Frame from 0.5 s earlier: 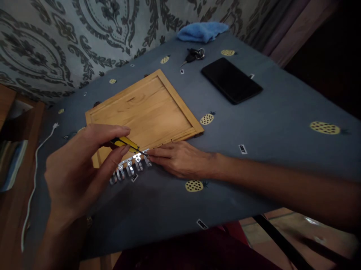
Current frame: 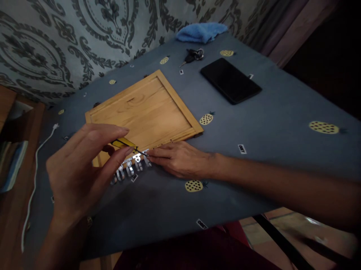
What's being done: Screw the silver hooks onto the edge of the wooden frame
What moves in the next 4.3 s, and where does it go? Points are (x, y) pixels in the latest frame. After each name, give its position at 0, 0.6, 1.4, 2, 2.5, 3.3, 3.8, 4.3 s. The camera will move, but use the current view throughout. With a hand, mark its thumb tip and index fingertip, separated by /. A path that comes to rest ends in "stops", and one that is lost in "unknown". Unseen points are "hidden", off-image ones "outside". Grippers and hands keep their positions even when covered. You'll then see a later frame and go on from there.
left hand: (128, 145)/(129, 135) (121, 146)/(122, 126) unknown

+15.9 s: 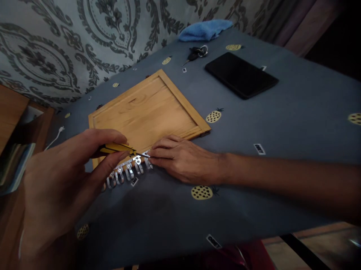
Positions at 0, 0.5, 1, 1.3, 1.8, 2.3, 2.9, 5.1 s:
yellow and black screwdriver: (122, 149) (121, 149) (118, 147) (119, 149) (120, 148) (122, 146) (118, 148) (115, 145)
left hand: (123, 151)/(124, 139) (124, 152)/(126, 139) (119, 148)/(120, 136) (121, 150)/(122, 138) (122, 151)/(125, 140) (127, 147)/(127, 129) (124, 150)/(131, 139) (118, 145)/(127, 137)

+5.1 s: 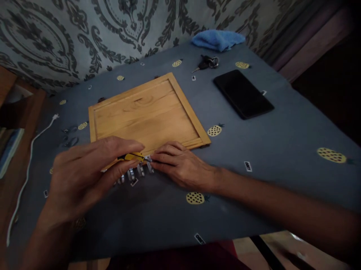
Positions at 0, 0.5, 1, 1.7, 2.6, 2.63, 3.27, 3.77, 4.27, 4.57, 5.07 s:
yellow and black screwdriver: (131, 157) (126, 149) (129, 148) (126, 151) (131, 156) (131, 156) (132, 158) (133, 153) (58, 170) (55, 169) (81, 164)
left hand: (135, 158)/(142, 149) (126, 148)/(130, 135) (131, 149)/(139, 138) (131, 154)/(134, 141) (137, 161)/(141, 152) (137, 161)/(140, 152) (137, 161)/(142, 154) (142, 156)/(143, 147) (57, 163)/(49, 155) (48, 166)/(47, 157) (75, 166)/(75, 162)
right hand: (158, 169)/(149, 167) (159, 169)/(149, 166) (158, 168)/(150, 165) (159, 169)/(150, 166) (158, 169)/(151, 166) (158, 169)/(151, 166) (157, 169)/(149, 165) (159, 170)/(149, 167) (164, 161)/(146, 165) (164, 158)/(148, 160) (161, 156)/(147, 157)

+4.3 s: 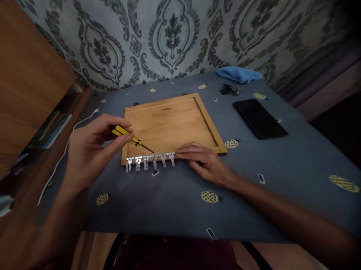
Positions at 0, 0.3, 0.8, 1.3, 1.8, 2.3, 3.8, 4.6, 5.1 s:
yellow and black screwdriver: (131, 138) (112, 142) (119, 147) (143, 137) (146, 135) stops
silver metal hook: (106, 131) (106, 131) (106, 131) (106, 131) (106, 131) (106, 131) (109, 133) (118, 147) (122, 157)
left hand: (133, 133)/(131, 126) (112, 138)/(110, 132) (116, 147)/(115, 145) (137, 137)/(139, 136) (113, 125)/(114, 123) (106, 134)/(103, 128) (105, 133)/(107, 130) (117, 144)/(121, 142) (120, 149)/(126, 147)
right hand: (188, 158)/(173, 158) (189, 155)/(176, 154) (187, 153)/(175, 151) (186, 153)/(175, 151) (186, 153)/(176, 151) (186, 152)/(179, 150) (186, 151)/(179, 148) (127, 154)/(120, 152) (122, 163)/(122, 170)

